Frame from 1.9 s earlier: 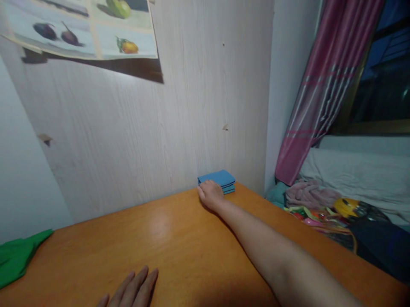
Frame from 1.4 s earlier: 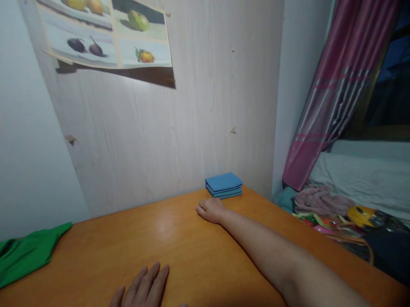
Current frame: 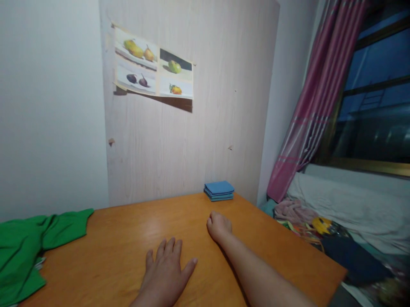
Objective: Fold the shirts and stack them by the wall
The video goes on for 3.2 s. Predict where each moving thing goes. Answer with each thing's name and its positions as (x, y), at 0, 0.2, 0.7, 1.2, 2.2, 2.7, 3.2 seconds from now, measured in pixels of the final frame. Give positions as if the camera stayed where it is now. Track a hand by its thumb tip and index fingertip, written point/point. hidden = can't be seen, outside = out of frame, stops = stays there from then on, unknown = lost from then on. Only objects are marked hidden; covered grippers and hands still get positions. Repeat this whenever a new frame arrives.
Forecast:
right hand: (211, 219)/(211, 220) (211, 221)/(210, 223) (210, 220)/(209, 225) (209, 221)/(209, 225) (218, 200)/(218, 202) unknown

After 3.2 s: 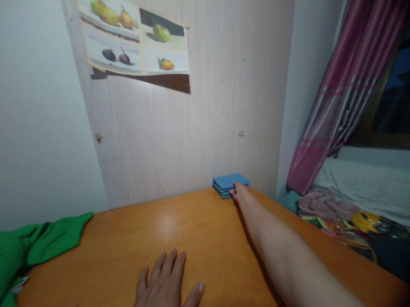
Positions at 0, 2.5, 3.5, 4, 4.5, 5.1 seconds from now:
blue polo shirt: hidden (177, 294) (172, 305) (178, 296) (178, 285) (181, 282)
left hand: (198, 286)/(183, 257) (135, 266)/(133, 265) (117, 274)/(108, 286) (102, 281)/(90, 293) (63, 298)/outside (76, 281)/(78, 261)

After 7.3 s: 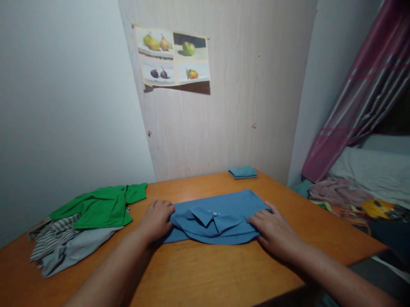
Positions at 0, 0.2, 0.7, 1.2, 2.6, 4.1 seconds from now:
blue polo shirt: (215, 219) (215, 224) (211, 246) (208, 252) (214, 250) (212, 258)
left hand: (169, 221)/(174, 217) (163, 234)/(167, 231) (138, 306)/(149, 302) outside (207, 275)/(214, 238) outside
right hand: (257, 232)/(250, 227) (265, 232)/(261, 231) (291, 256)/(278, 248) (310, 262)/(298, 255) (254, 259)/(233, 227) (278, 299)/(259, 290)

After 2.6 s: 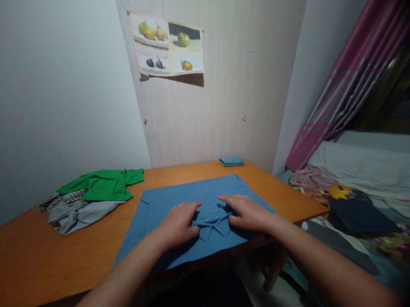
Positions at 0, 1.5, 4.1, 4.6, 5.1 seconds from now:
blue polo shirt: (202, 213) (199, 217) (202, 225) stops
left hand: (196, 229)/(202, 206) (181, 260)/(194, 254) unknown
right hand: (232, 218)/(218, 197) (245, 240)/(233, 235) (235, 177)/(235, 177) (235, 177)/(235, 178) unknown

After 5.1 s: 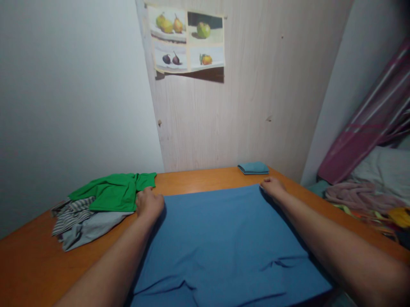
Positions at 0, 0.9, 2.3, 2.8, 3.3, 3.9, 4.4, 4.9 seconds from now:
left hand: (161, 193)/(157, 188) (185, 224)/(188, 211) (193, 244)/(206, 230) (191, 303)/(203, 286) (217, 270)/(213, 241) (223, 268)/(225, 251) (224, 259)/(228, 247) (224, 256)/(233, 247)

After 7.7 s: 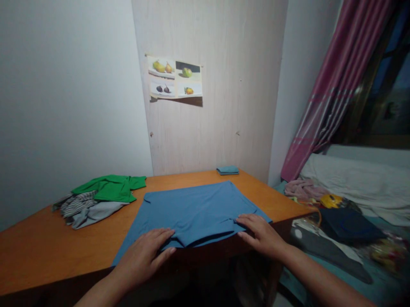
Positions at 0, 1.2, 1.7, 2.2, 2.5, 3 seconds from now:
left hand: (171, 249)/(175, 234) (161, 194)/(161, 192) (154, 197)/(158, 191) (150, 195)/(152, 195) (150, 202)/(154, 203) (154, 202)/(157, 199)
right hand: (242, 235)/(236, 221) (226, 180)/(225, 182) (227, 187)/(222, 183) (230, 184)/(229, 184) (233, 188)/(231, 189) (228, 188)/(224, 187)

